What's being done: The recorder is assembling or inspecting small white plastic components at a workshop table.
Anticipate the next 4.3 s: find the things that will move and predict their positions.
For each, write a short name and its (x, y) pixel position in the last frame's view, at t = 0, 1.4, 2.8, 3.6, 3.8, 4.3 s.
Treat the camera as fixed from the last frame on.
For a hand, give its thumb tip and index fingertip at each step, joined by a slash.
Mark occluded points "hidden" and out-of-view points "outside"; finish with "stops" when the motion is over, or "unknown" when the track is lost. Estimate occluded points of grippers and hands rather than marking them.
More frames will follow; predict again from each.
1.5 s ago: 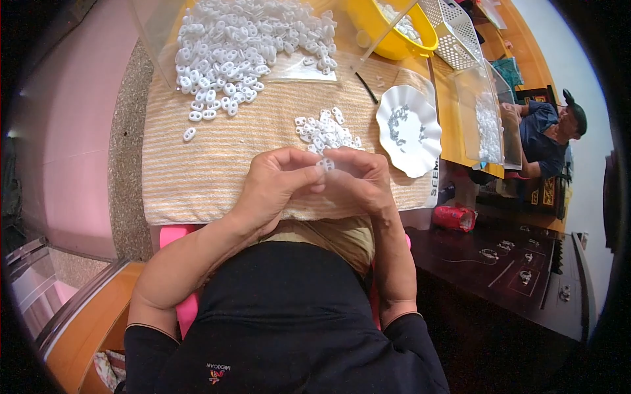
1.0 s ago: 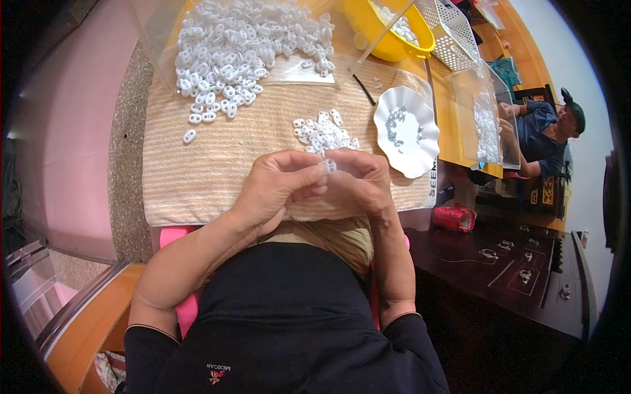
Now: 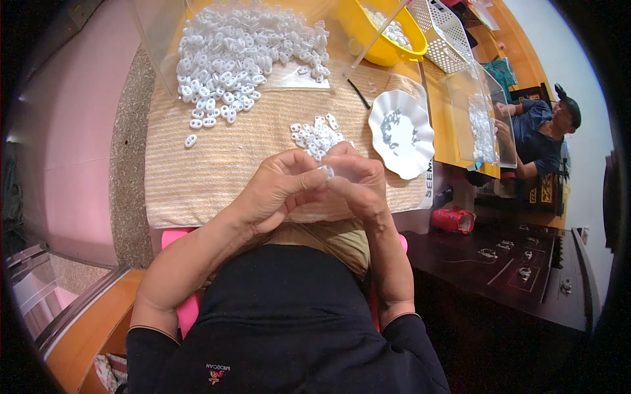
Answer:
left hand: (320, 174)/(315, 172) (316, 165)/(317, 170) (321, 165)/(314, 168) (293, 141)/(303, 140) (299, 146)/(312, 146) (304, 156)/(307, 147)
right hand: (326, 183)/(321, 162) (381, 125)/(380, 119) (308, 90)/(310, 83) (311, 142)/(314, 138) (312, 152)/(317, 146) (324, 171)/(322, 154)

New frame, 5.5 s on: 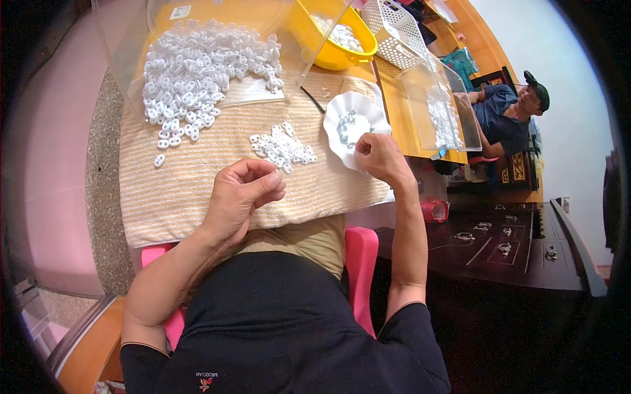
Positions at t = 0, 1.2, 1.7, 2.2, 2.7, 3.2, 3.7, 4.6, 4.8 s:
right hand: (363, 151)/(361, 150) (332, 171)/(329, 165) (294, 190)/(292, 183) (290, 188)/(289, 180) (291, 182)/(287, 181) (294, 178)/(293, 176) (365, 139)/(368, 137) (287, 187)/(288, 179) (296, 180)/(293, 176)

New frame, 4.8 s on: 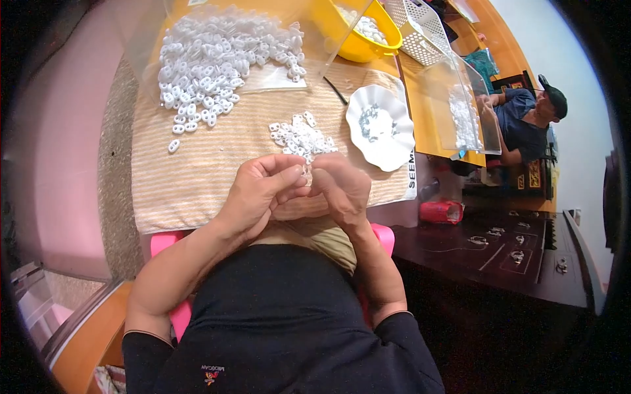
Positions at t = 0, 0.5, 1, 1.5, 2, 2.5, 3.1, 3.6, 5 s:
flat white plastic insert: (306, 171) (303, 171) (303, 171) (305, 173) (304, 174) (303, 176) (303, 177) (305, 176) (286, 147)
left hand: (298, 166)/(304, 166) (299, 172)/(303, 164) (297, 173)/(302, 167) (299, 173)/(303, 166) (299, 175)/(304, 168) (299, 176)/(304, 169) (302, 179)/(304, 173) (301, 178)/(304, 172) (279, 148)/(283, 141)
right hand: (315, 172)/(313, 168) (313, 172)/(311, 169) (314, 173)/(312, 170) (315, 173)/(312, 171) (312, 175)/(310, 174) (311, 174)/(309, 176) (308, 174)/(305, 178) (313, 174)/(309, 173) (296, 76)/(303, 81)

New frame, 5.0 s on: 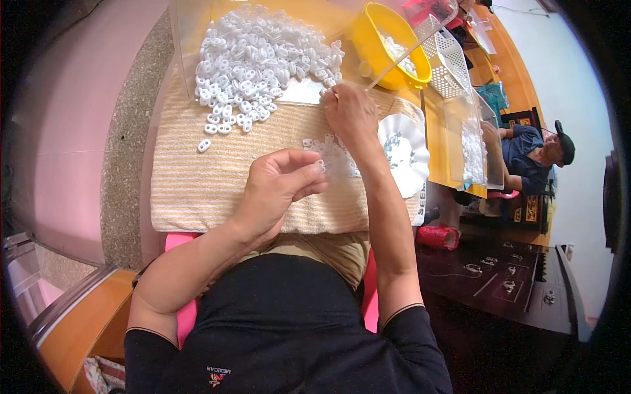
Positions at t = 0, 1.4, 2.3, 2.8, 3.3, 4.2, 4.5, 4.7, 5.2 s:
flat white plastic insert: (321, 165) (320, 169) (323, 171) (325, 173) (328, 175) (326, 178) stops
white oval plastic shell: (324, 93) (347, 160) (328, 170) (328, 177) (329, 182) (336, 178) stops
left hand: (316, 166)/(318, 160) (316, 170)/(318, 164) (317, 171)/(320, 163) (319, 176)/(322, 168) (321, 177)/(324, 171) (323, 179)/(325, 175) (323, 182)/(325, 177) (324, 184)/(325, 178) (328, 185)/(327, 181)
right hand: (331, 95)/(336, 100) (347, 165)/(347, 154) (335, 177)/(334, 168) (329, 186)/(327, 172) (333, 189)/(327, 177) (335, 187)/(331, 168) stops

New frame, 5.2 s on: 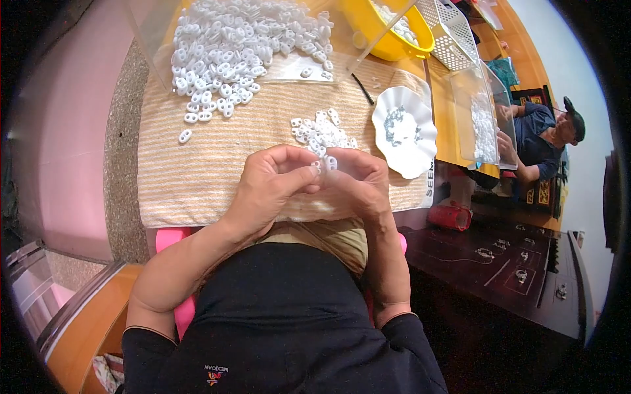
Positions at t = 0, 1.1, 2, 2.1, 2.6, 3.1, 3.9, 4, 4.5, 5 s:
flat white plastic insert: (317, 166) (319, 170) (323, 171) (326, 172) (329, 171) (331, 176) (336, 181) (341, 178) hidden hidden
white oval plastic shell: (331, 164) (326, 169) (329, 171) (330, 172) (332, 171) (334, 176) (336, 181) (341, 178) hidden hidden
left hand: (318, 168)/(319, 163) (316, 174)/(319, 166) (316, 168)/(322, 165) (317, 171)/(322, 166) (319, 169)/(322, 164) (323, 173)/(318, 175) (325, 179)/(323, 179) (325, 176)/(324, 178) (323, 170)/(323, 172) (321, 167)/(321, 169)
right hand: (331, 173)/(327, 151) (324, 182)/(320, 160) (326, 181)/(324, 160) (327, 182)/(324, 160) (328, 181)/(326, 158) (326, 189)/(328, 164) (328, 191)/(331, 176) (334, 183)/(339, 173) (462, 84)/(463, 76) (471, 49)/(473, 42)

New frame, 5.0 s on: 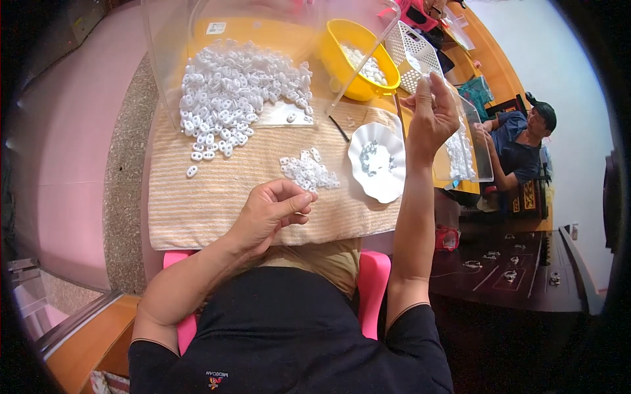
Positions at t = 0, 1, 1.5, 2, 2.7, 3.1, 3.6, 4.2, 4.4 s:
flat white plastic insert: hidden hidden hidden hidden hidden (307, 194) (317, 205) stops
left hand: (306, 195)/(306, 198) (305, 195)/(304, 196) (307, 195)/(304, 198) (307, 196)/(307, 197) (297, 185)/(299, 184) (301, 191)/(301, 192) (311, 210)/(315, 199) (310, 212)/(312, 203) (309, 210)/(311, 203)
right hand: (425, 82)/(428, 74) (394, 143)/(395, 136) (375, 165)/(376, 156) (315, 134)/(316, 125) (314, 146)/(317, 142) (310, 201)/(311, 192) (378, 178)/(376, 166) (383, 166)/(380, 164) (384, 168)/(381, 165)

